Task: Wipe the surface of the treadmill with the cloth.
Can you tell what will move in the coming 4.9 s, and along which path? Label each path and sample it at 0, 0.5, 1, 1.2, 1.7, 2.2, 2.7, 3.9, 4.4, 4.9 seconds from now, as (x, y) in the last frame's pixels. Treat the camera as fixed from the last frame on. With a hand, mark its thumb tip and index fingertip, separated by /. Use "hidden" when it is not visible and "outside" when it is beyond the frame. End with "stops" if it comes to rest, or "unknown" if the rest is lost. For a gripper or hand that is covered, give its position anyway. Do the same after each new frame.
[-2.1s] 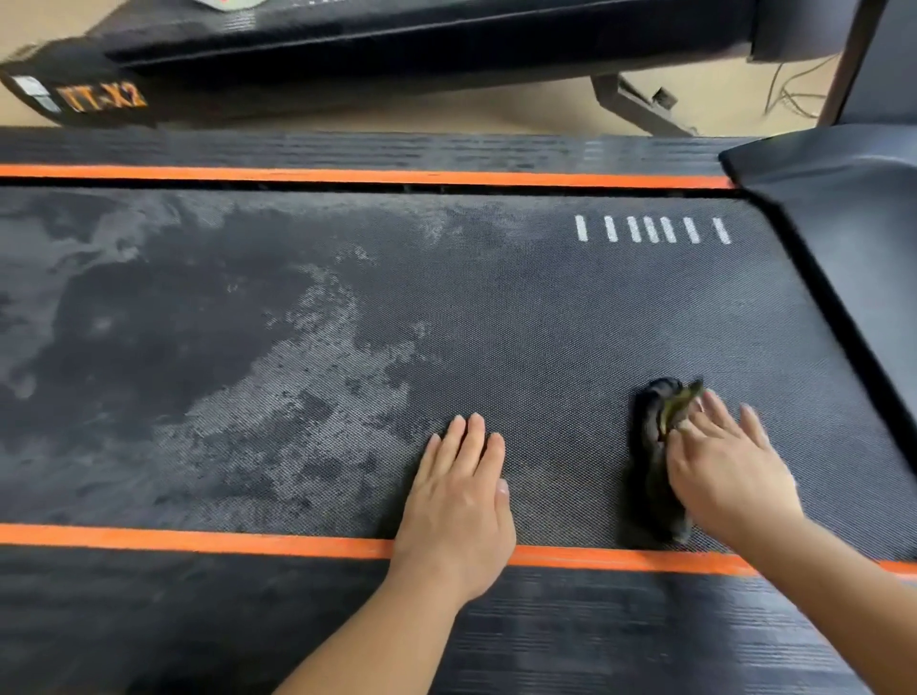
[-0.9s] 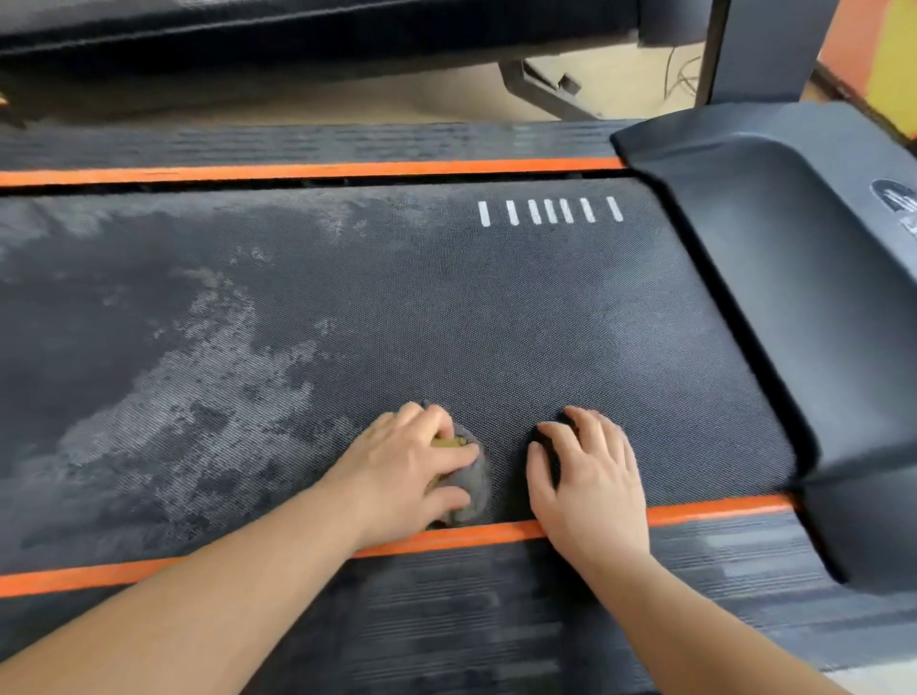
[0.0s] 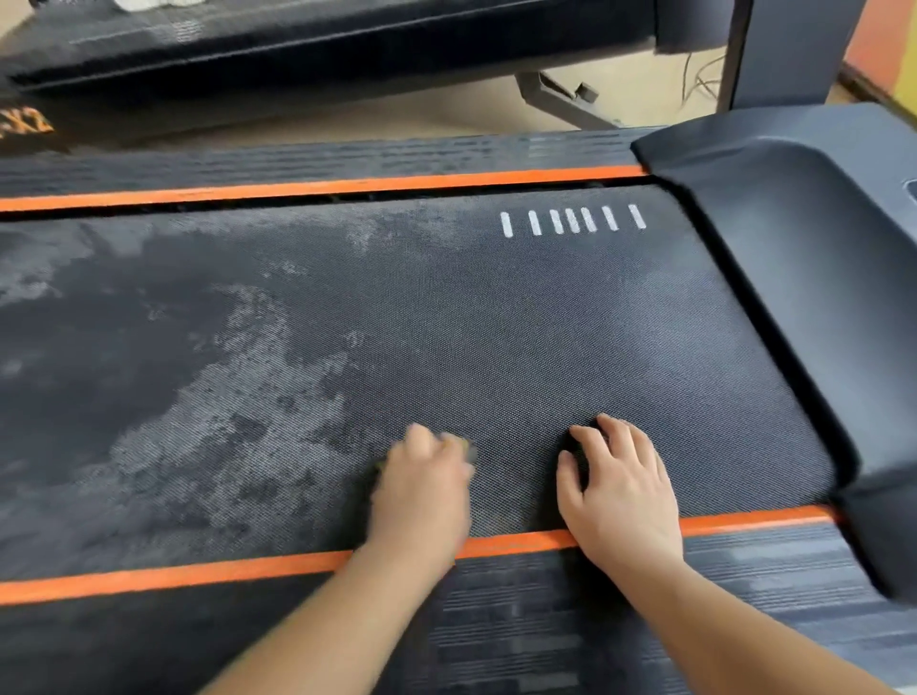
gray and yellow cleaning cloth: (450, 451) (415, 443) (420, 445) (526, 470) (441, 444) (358, 411) (415, 418) (356, 428) (361, 443) (397, 456)
left hand: (463, 463)/(453, 451) (411, 464)/(411, 469) (402, 462)/(405, 470) (537, 490)/(529, 493) (463, 481)/(458, 485) (372, 450)/(379, 439) (412, 455)/(426, 460) (341, 457)/(364, 457) (345, 472)/(357, 454) (374, 480)/(388, 471)

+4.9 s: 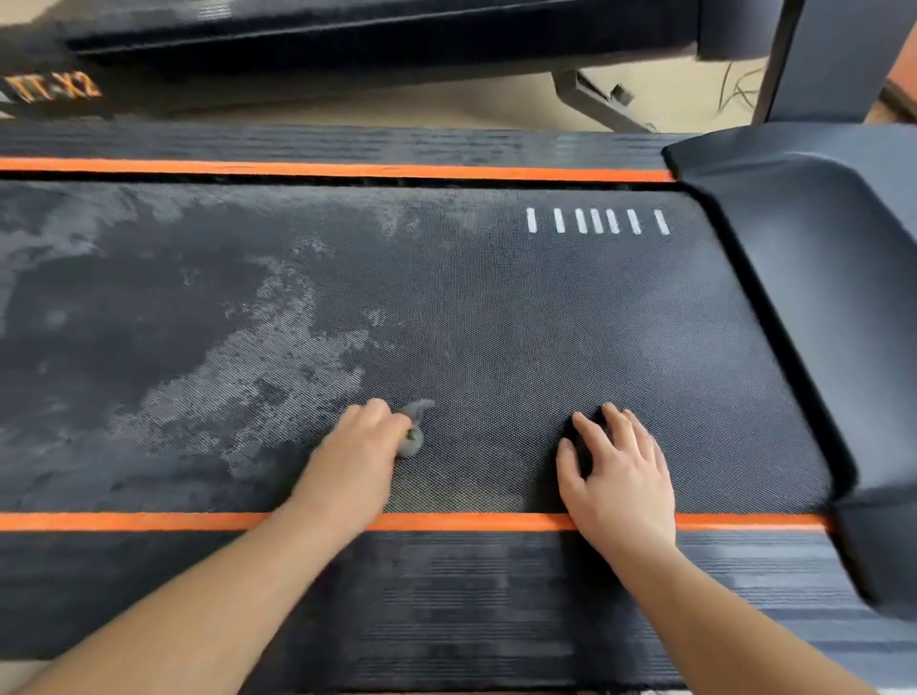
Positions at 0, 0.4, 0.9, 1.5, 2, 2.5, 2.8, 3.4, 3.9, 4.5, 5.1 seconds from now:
gray and yellow cleaning cloth: (410, 431) (453, 461) (341, 457) (343, 457) (306, 435) (247, 424) (236, 406) (268, 412) (356, 457) (315, 405) (292, 377)
left hand: (387, 451)/(400, 444) (450, 482)/(459, 466) (334, 484)/(343, 474) (319, 464)/(333, 460) (292, 463)/(294, 432) (238, 425)/(230, 398) (216, 423)/(219, 406) (271, 440)/(274, 436) (333, 479)/(342, 472) (284, 417)/(292, 412) (286, 399)/(290, 402)
right hand: (567, 445)/(580, 420) (563, 450)/(577, 422) (383, 453)/(396, 426) (397, 458)/(400, 426) stops

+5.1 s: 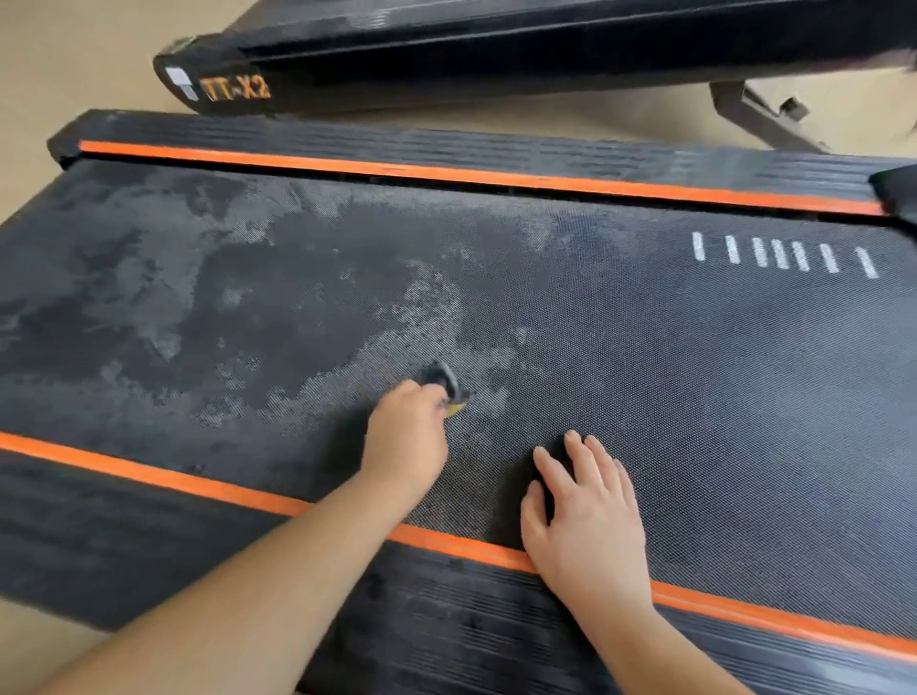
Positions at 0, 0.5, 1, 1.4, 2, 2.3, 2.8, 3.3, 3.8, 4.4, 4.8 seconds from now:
gray and yellow cleaning cloth: (444, 388) (516, 436) (424, 379) (442, 381) (508, 470) (457, 416) (454, 386) (535, 429) (504, 386) (466, 354) (476, 368)
left hand: (436, 411)/(438, 414) (489, 459)/(488, 461) (395, 384)/(400, 388) (415, 388)/(418, 384) (477, 489)/(488, 487) (446, 441)/(449, 440) (439, 419)/(449, 405) (513, 461)/(536, 450) (483, 430)/(515, 395) (440, 370)/(456, 350) (448, 394)/(464, 379)
right hand: (542, 494)/(546, 461) (540, 497)/(544, 464) (540, 495)/(546, 461) (541, 494)/(546, 462) (540, 493)/(546, 460) (536, 493)/(542, 462) (523, 481)/(545, 395) stops

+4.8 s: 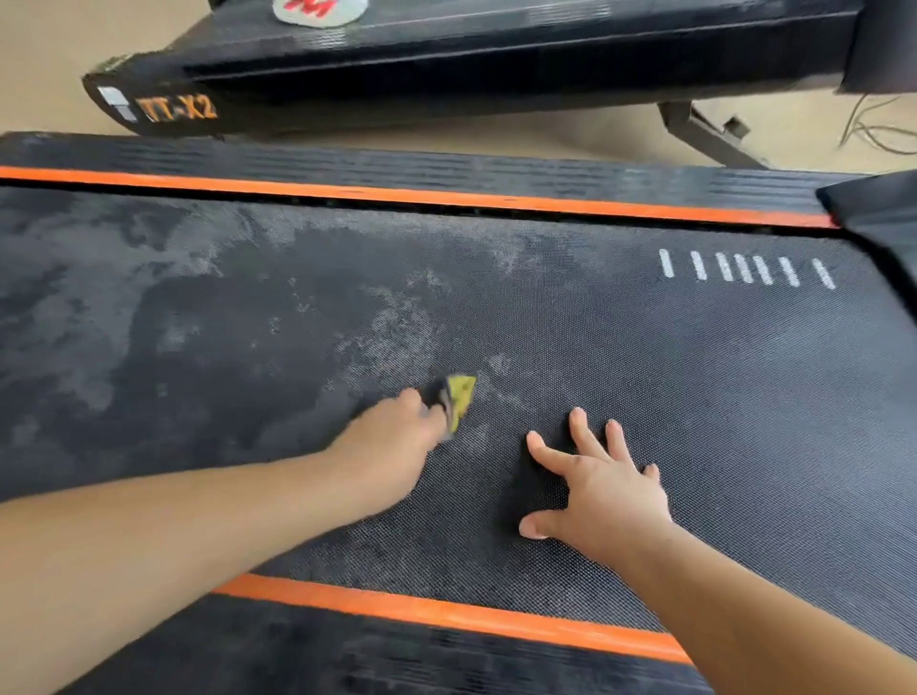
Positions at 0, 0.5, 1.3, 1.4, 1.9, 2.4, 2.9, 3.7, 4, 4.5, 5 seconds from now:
gray and yellow cleaning cloth: (451, 404) (500, 464) (520, 423) (481, 386) (411, 334) (496, 375) (498, 363) (488, 324) (540, 368) (539, 329) (498, 236)
left hand: (423, 435)/(439, 417) (464, 471)/(499, 444) (485, 437)/(518, 429) (441, 396)/(457, 390) (394, 365)/(394, 357) (500, 414)/(519, 386) (482, 393)/(496, 361) (483, 346)/(481, 337) (538, 393)/(536, 375) (535, 350)/(541, 325) (486, 252)/(489, 257)
right hand: (516, 524)/(527, 425) (517, 523)/(527, 424) (514, 523)/(528, 427) (515, 525)/(528, 425) (517, 472)/(542, 362) (508, 468)/(520, 363) (511, 464)/(524, 363) (537, 465)/(549, 350) (540, 459)/(589, 359) (583, 376)/(589, 276) (587, 375)/(583, 285)

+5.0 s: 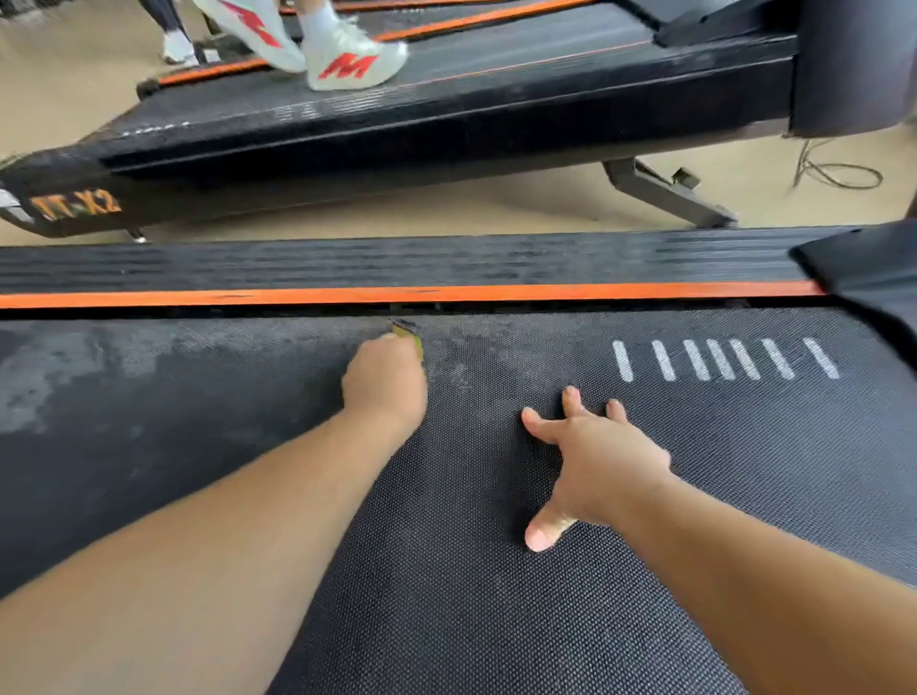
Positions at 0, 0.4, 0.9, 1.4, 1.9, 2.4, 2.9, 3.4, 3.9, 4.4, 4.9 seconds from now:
gray and yellow cleaning cloth: (408, 341) (404, 321) (406, 326) (418, 330) (439, 359) (442, 352) (398, 328) (397, 331) (492, 366) (528, 399) (506, 338)
left hand: (394, 364)/(399, 368) (389, 345)/(390, 347) (407, 341)/(405, 347) (427, 359)/(433, 354) (451, 376)/(450, 333) (423, 374)/(451, 348) (379, 348)/(394, 340) (379, 345)/(398, 337) (476, 390)/(504, 385) (510, 415)/(536, 413) (488, 342)/(507, 341)
right hand: (527, 553)/(518, 403) (526, 551)/(517, 401) (528, 549)/(518, 399) (523, 550)/(516, 398) (519, 552)/(514, 399) (522, 550)/(517, 397) (524, 548)/(516, 396) (524, 548)/(515, 395) (524, 547)/(517, 397) (523, 546)/(521, 399) (610, 532)/(603, 389)

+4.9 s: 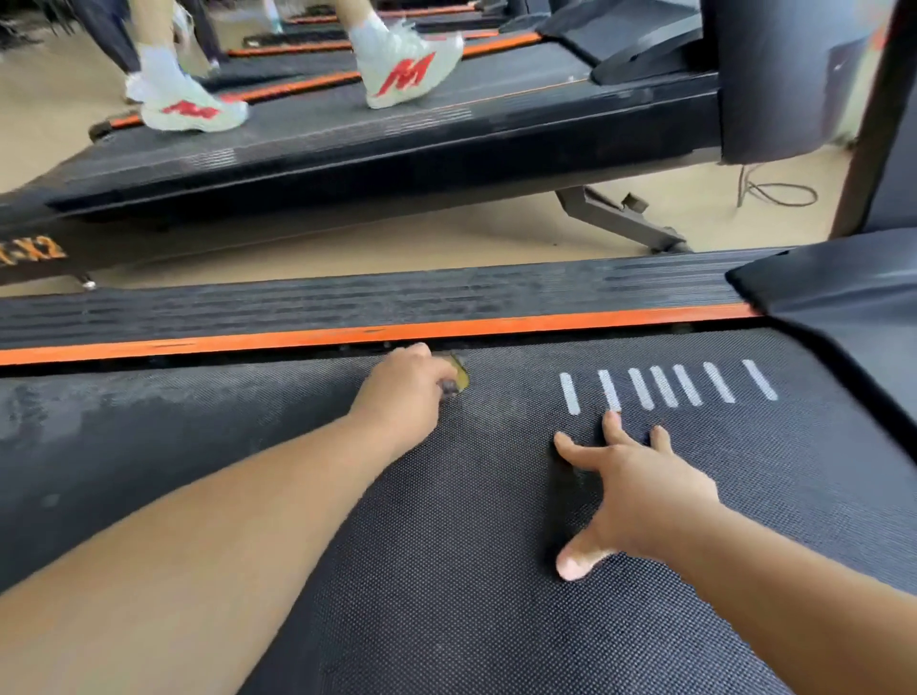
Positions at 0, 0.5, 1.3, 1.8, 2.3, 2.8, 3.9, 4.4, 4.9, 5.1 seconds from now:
gray and yellow cleaning cloth: (451, 375) (456, 351) (503, 389) (446, 351) (461, 349) (452, 355) (433, 361) (481, 374) (573, 355) (557, 374)
left hand: (433, 381)/(454, 377) (434, 364)/(457, 358) (473, 401)/(502, 411) (424, 369)/(447, 370) (442, 366)/(455, 366) (444, 373)/(451, 368) (414, 392)/(442, 388) (471, 400)/(497, 399) (563, 389)/(585, 378) (536, 399)/(554, 399)

